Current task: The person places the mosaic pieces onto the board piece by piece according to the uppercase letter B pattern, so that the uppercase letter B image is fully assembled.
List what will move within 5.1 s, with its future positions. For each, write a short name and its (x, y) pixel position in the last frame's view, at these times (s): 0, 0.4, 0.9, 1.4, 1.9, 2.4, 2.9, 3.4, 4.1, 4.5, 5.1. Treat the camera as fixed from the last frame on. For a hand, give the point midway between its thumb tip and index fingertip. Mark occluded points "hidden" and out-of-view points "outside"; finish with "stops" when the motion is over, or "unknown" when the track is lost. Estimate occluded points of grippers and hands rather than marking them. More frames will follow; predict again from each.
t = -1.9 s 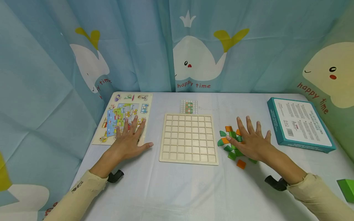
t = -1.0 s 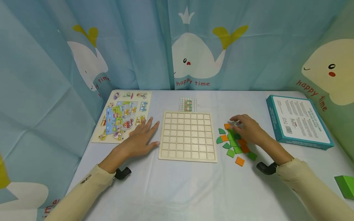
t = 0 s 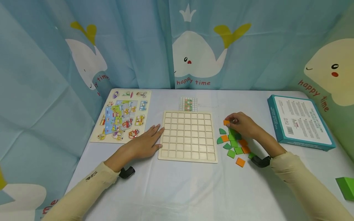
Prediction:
orange square tile: (226, 122) (226, 121) (211, 114) (184, 120) (181, 121) stops
light green square tile: (232, 132) (232, 132) (232, 132) (232, 132) (232, 132) (232, 132) (231, 128) (229, 125) (219, 118) (200, 119) (188, 121)
right hand: (233, 123) (233, 121) (220, 114) (191, 120) (188, 122) (222, 119) (238, 126) (236, 125) (226, 118) (208, 119) (195, 122)

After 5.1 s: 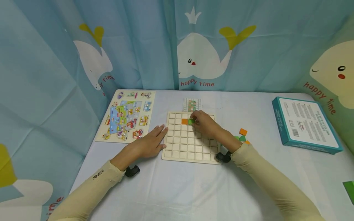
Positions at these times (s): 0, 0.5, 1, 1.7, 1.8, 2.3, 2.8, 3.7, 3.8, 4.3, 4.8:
dark green quarter-circle tile: (226, 133) (226, 133) (226, 133) (225, 126) (225, 126) (215, 122) (200, 122) stops
right hand: (199, 122) (208, 118) (230, 128) (231, 127) (231, 127) (223, 123) (206, 123) (209, 125) (215, 124) (242, 135) (241, 131)

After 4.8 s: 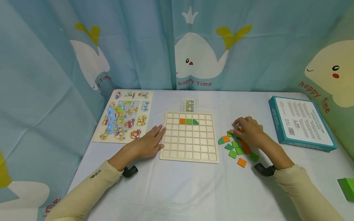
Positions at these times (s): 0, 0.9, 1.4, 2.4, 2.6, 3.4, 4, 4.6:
light green square tile: (231, 133) (229, 128) (221, 122) (182, 127) stops
orange square tile: (241, 130) (241, 130) (241, 130) (241, 130) (241, 130) (241, 130) (237, 126) (222, 123)
right hand: (239, 130) (237, 128) (229, 122) (190, 130) (190, 130) (249, 131) (244, 127) (229, 123)

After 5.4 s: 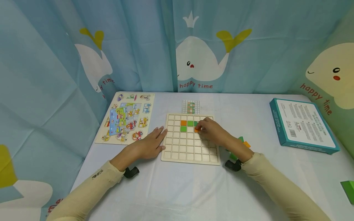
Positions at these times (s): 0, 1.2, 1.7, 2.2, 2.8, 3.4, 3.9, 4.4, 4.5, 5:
orange square tile: hidden (227, 140) (226, 134) (221, 130) (192, 133) (183, 135) stops
light green square tile: (237, 146) (237, 146) (237, 146) (237, 146) (237, 146) (237, 146) (237, 146) (237, 146) (237, 146) (233, 139)
right hand: (205, 131) (233, 140) (233, 135) (228, 130) (199, 134) (190, 136) (195, 138) (237, 136) (242, 138) (241, 137)

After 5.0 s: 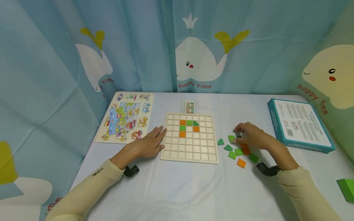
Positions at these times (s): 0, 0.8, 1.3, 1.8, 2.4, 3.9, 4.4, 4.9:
light green square tile: (232, 139) (223, 129) (206, 129) (191, 133) stops
dark green quarter-circle tile: (238, 139) (238, 139) (238, 139) (238, 139) (238, 139) (228, 136) (225, 133) (205, 134)
right hand: (240, 137) (231, 130) (214, 129) (198, 135) (197, 137) (234, 135) (230, 135) (212, 135)

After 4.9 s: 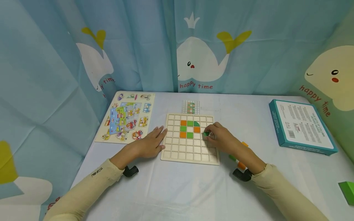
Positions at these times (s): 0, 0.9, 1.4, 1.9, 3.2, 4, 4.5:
dark green quarter-circle tile: (206, 134) (197, 135) (197, 135) (197, 135) (197, 135) hidden hidden
light green square tile: (240, 153) (240, 153) (240, 153) (240, 153) (228, 133) (186, 139) (183, 141)
right hand: (212, 136) (204, 137) (224, 133) (245, 144) (233, 135) (192, 140) (190, 144)

